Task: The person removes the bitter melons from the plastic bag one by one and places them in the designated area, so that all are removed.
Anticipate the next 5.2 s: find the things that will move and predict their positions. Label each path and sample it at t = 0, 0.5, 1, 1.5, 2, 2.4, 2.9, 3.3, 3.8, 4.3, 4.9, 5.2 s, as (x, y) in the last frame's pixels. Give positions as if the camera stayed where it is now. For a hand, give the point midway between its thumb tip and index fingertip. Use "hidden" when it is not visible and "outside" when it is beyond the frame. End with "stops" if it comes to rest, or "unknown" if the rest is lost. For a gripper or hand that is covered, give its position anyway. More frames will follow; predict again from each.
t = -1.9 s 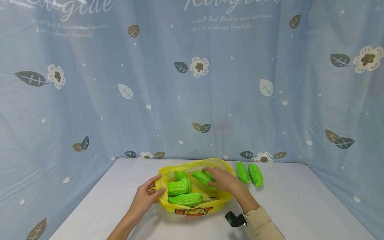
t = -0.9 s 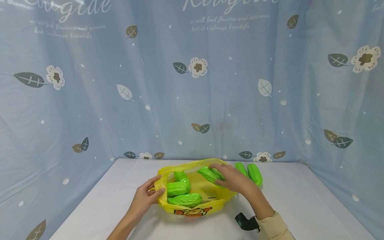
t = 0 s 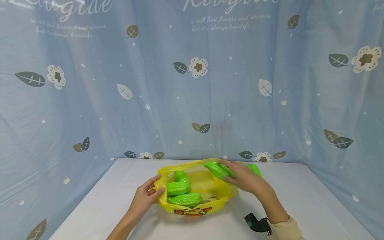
green bitter melon: (220, 171) (228, 169) (236, 168) (245, 168) (252, 168) (256, 166) (261, 168) (264, 170) (265, 174) (263, 176) stops
right hand: (220, 172) (228, 170) (235, 170) (245, 169) (253, 168) (256, 166) (262, 166) (266, 167) (267, 172) (265, 173) stops

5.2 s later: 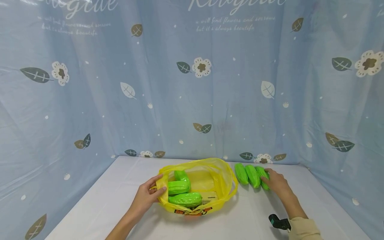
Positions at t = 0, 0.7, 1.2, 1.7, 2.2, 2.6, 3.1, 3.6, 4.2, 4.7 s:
right hand: (265, 176) (264, 176) (264, 175) (259, 171) (249, 169) (239, 169) (231, 171) (225, 172) (218, 173) (207, 176)

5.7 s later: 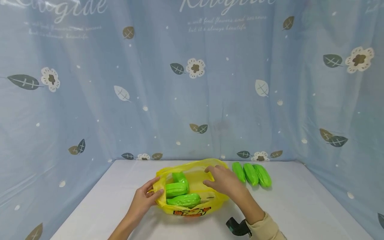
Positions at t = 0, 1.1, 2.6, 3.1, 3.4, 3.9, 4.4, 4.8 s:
green bitter melon: (184, 199) (184, 199) (184, 199) (183, 199) (183, 199) (185, 200) (190, 198) (196, 196)
right hand: (203, 180) (194, 187) (187, 201) (188, 203) (188, 203) (190, 203) (196, 200) (200, 197)

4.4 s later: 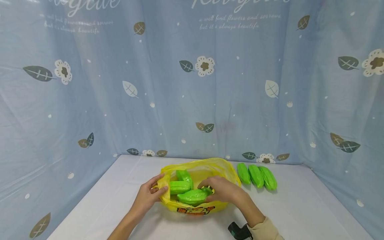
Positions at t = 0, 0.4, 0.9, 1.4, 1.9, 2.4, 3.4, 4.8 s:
green bitter melon: (194, 196) (200, 194) (209, 190) (220, 186) (231, 182) (239, 181) (250, 186) (255, 189)
right hand: (200, 198) (204, 195) (214, 192) (225, 189) (236, 187) (244, 187) (254, 191) (258, 193)

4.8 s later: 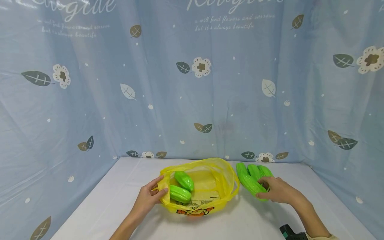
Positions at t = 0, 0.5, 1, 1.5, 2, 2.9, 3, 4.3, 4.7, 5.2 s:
green bitter melon: (254, 188) (255, 191) (256, 196) (257, 201) (256, 201) stops
right hand: (257, 192) (258, 195) (257, 201) (258, 206) (257, 207) (257, 207) (257, 204) (242, 187) (236, 188) (223, 183)

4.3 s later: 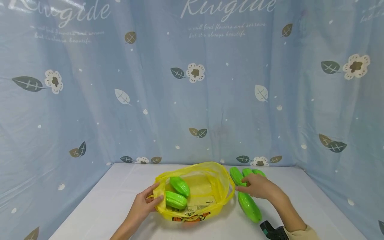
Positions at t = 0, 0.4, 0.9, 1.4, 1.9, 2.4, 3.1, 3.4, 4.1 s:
right hand: (238, 190) (232, 192) (219, 187) (209, 189) (200, 188) (191, 190) (177, 196) (171, 199) (165, 201)

